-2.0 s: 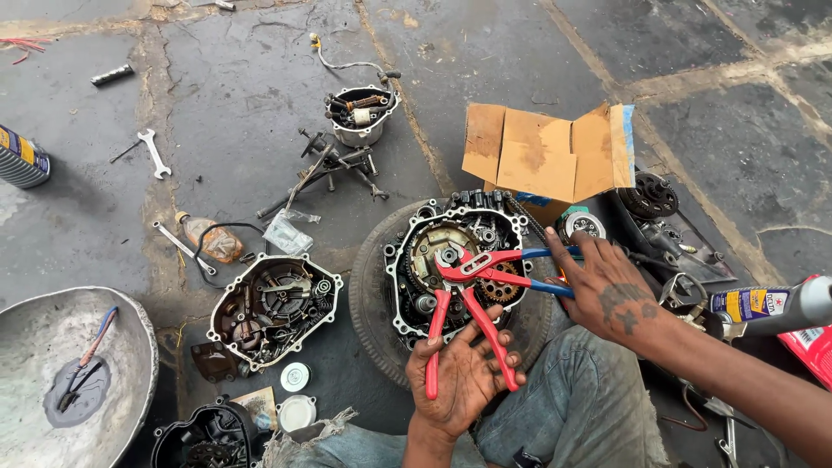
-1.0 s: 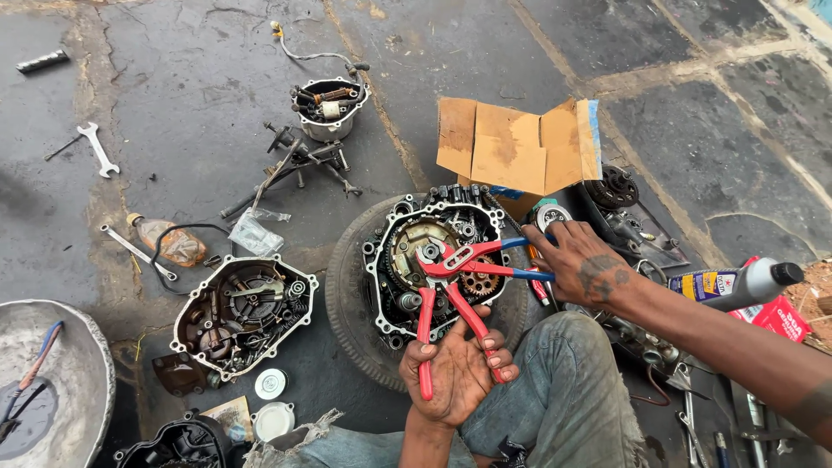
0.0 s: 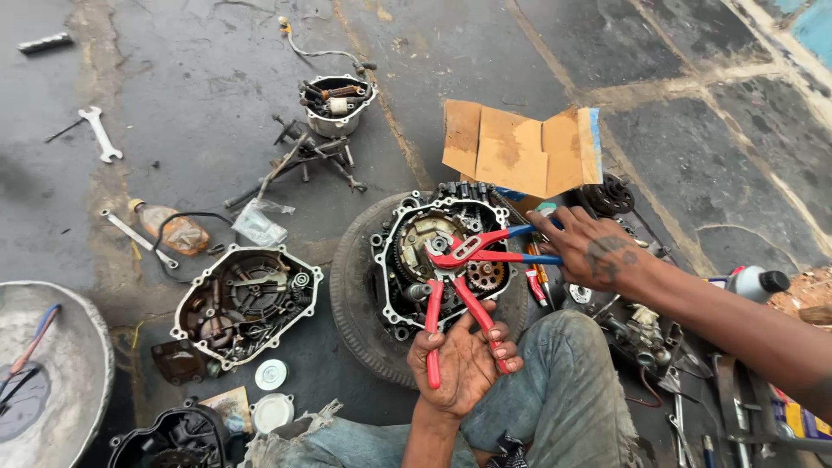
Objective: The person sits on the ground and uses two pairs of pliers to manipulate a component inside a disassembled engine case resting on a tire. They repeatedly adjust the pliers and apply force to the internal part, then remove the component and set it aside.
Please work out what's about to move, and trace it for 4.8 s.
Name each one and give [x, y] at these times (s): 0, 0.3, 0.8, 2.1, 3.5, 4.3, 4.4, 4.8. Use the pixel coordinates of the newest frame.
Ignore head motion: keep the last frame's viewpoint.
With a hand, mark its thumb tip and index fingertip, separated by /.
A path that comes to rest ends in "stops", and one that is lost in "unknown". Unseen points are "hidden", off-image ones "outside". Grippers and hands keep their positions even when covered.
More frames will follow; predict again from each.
red and blue water pump pliers: [486, 247] [485, 246] [486, 234] [485, 266] [482, 263] [482, 268] stops
right hand: [547, 253]/[532, 214] [560, 258]/[529, 207] [540, 225]/[524, 193] [535, 310]/[548, 247] [535, 309]/[545, 249] [523, 318]/[549, 256] [521, 320]/[549, 260] [515, 324]/[546, 261]

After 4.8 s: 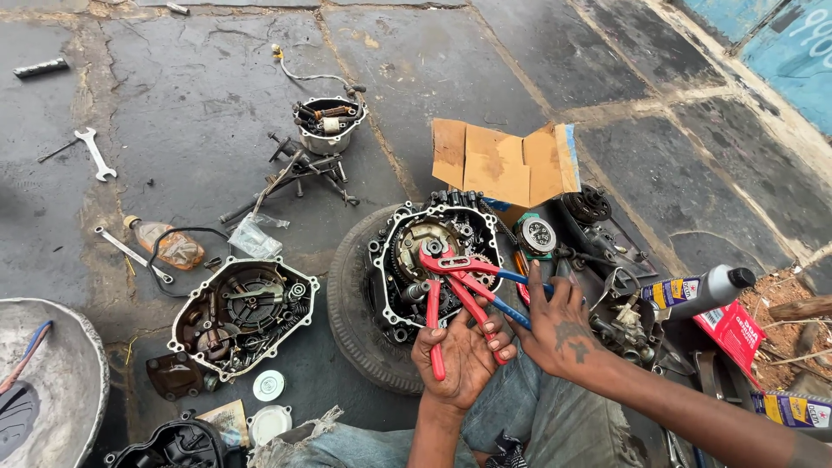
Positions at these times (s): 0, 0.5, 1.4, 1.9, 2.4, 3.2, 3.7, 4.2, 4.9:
red and blue water pump pliers: [473, 274] [469, 272] [481, 240] [475, 270] [471, 274] [482, 256] [478, 233] [483, 237] [473, 268]
left hand: [436, 331]/[486, 300] [434, 332]/[486, 304] [439, 336]/[488, 304] [463, 343]/[496, 300] [453, 344]/[493, 304] [440, 340]/[486, 306] stops
right hand: [512, 323]/[537, 261] [521, 315]/[532, 259] [531, 234]/[512, 199] [533, 317]/[538, 251] [520, 331]/[546, 271] [552, 278]/[542, 236] [549, 218]/[517, 191] [534, 227]/[519, 191] [535, 326]/[533, 253]

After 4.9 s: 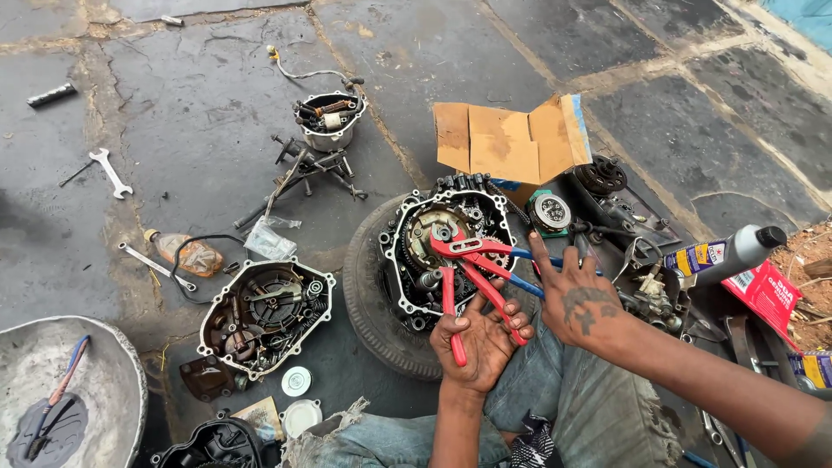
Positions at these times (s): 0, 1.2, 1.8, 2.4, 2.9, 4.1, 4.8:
red and blue water pump pliers: [484, 254] [481, 256] [486, 249] [492, 212] [485, 218] [483, 227] [482, 247]
left hand: [459, 322]/[501, 283] [460, 316]/[498, 275] [455, 314]/[498, 275] [455, 310]/[499, 274] [458, 317]/[502, 273] [464, 318]/[502, 269] [466, 313]/[501, 266]
right hand: [550, 306]/[542, 233] [530, 308]/[553, 243] [561, 288]/[548, 233] [554, 180]/[517, 162] [553, 200]/[511, 171] [537, 223]/[507, 188] [536, 293]/[518, 230]

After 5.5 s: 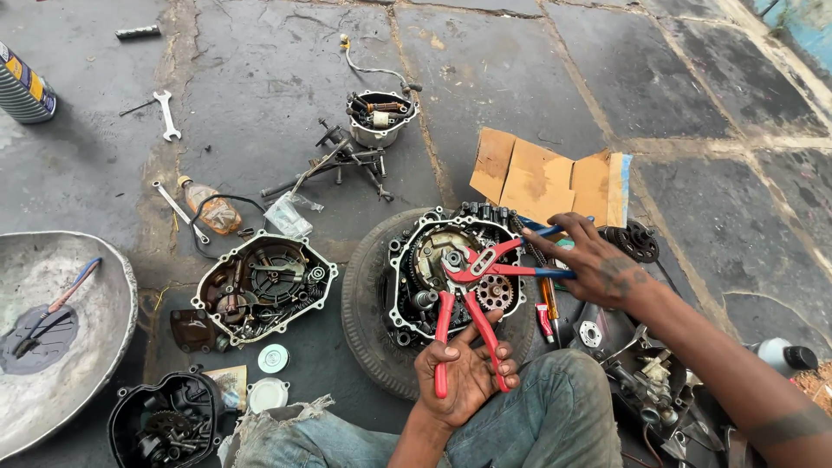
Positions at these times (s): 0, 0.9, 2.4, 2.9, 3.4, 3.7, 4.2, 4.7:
red and blue water pump pliers: [501, 259] [495, 273] [494, 280] [493, 239] [491, 287] [496, 279] [497, 249] [486, 293]
right hand: [553, 277]/[524, 231] [545, 296]/[527, 251] [541, 314]/[542, 255] [530, 238]/[500, 200] [546, 330]/[533, 264] [546, 318]/[541, 256] [549, 250]/[513, 211] [529, 348]/[534, 286]

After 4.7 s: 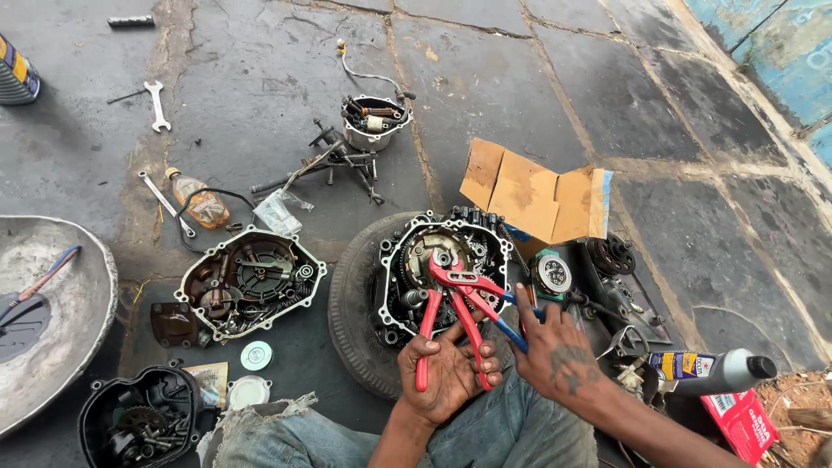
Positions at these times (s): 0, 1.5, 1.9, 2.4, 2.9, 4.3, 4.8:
red-handled pliers: [447, 321] [458, 335] [451, 318] [468, 319] [475, 332] [557, 326] [600, 374]
red and blue water pump pliers: [478, 289] [488, 283] [489, 267] [492, 266] [489, 279] [495, 295] outside
left hand: [434, 344]/[487, 311] [441, 346]/[493, 314] [445, 346]/[493, 311] [444, 344]/[493, 314] [443, 346]/[493, 314] [458, 330]/[499, 308] [466, 340]/[491, 292]
right hand: [518, 343]/[524, 283] [524, 329]/[542, 270] [532, 300]/[531, 240] [539, 297]/[528, 239] [537, 317]/[540, 262] [518, 363]/[531, 300] unknown

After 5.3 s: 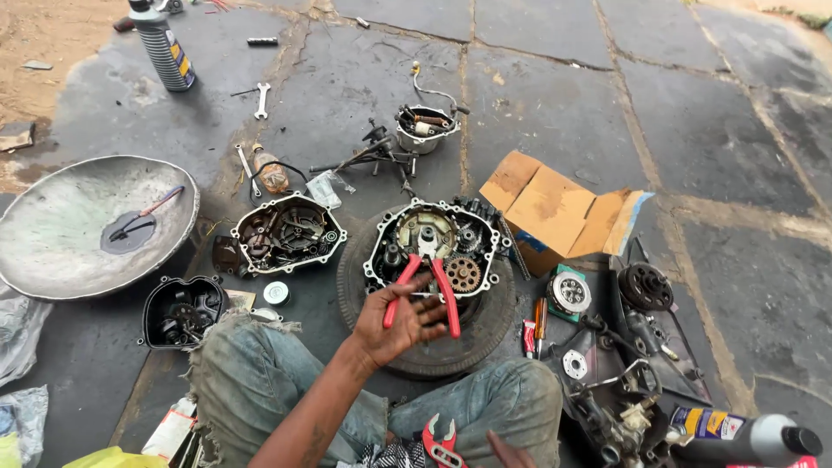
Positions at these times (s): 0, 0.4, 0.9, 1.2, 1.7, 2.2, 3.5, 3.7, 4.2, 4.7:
red-handled pliers: [424, 279] [458, 288] [482, 434] outside hidden hidden hidden hidden hidden hidden
small metal nut: [428, 234] [428, 234] [428, 234] [428, 234] [428, 234] [426, 239] [525, 199] [549, 226] [529, 219] [529, 219]
left hand: [407, 290]/[432, 280] [398, 277]/[414, 280] outside/[442, 428] outside/[438, 463] [404, 258]/[396, 191] [421, 269]/[406, 203] [420, 266]/[406, 204] [421, 266]/[409, 203] [402, 272]/[408, 205] [409, 262]/[400, 204]

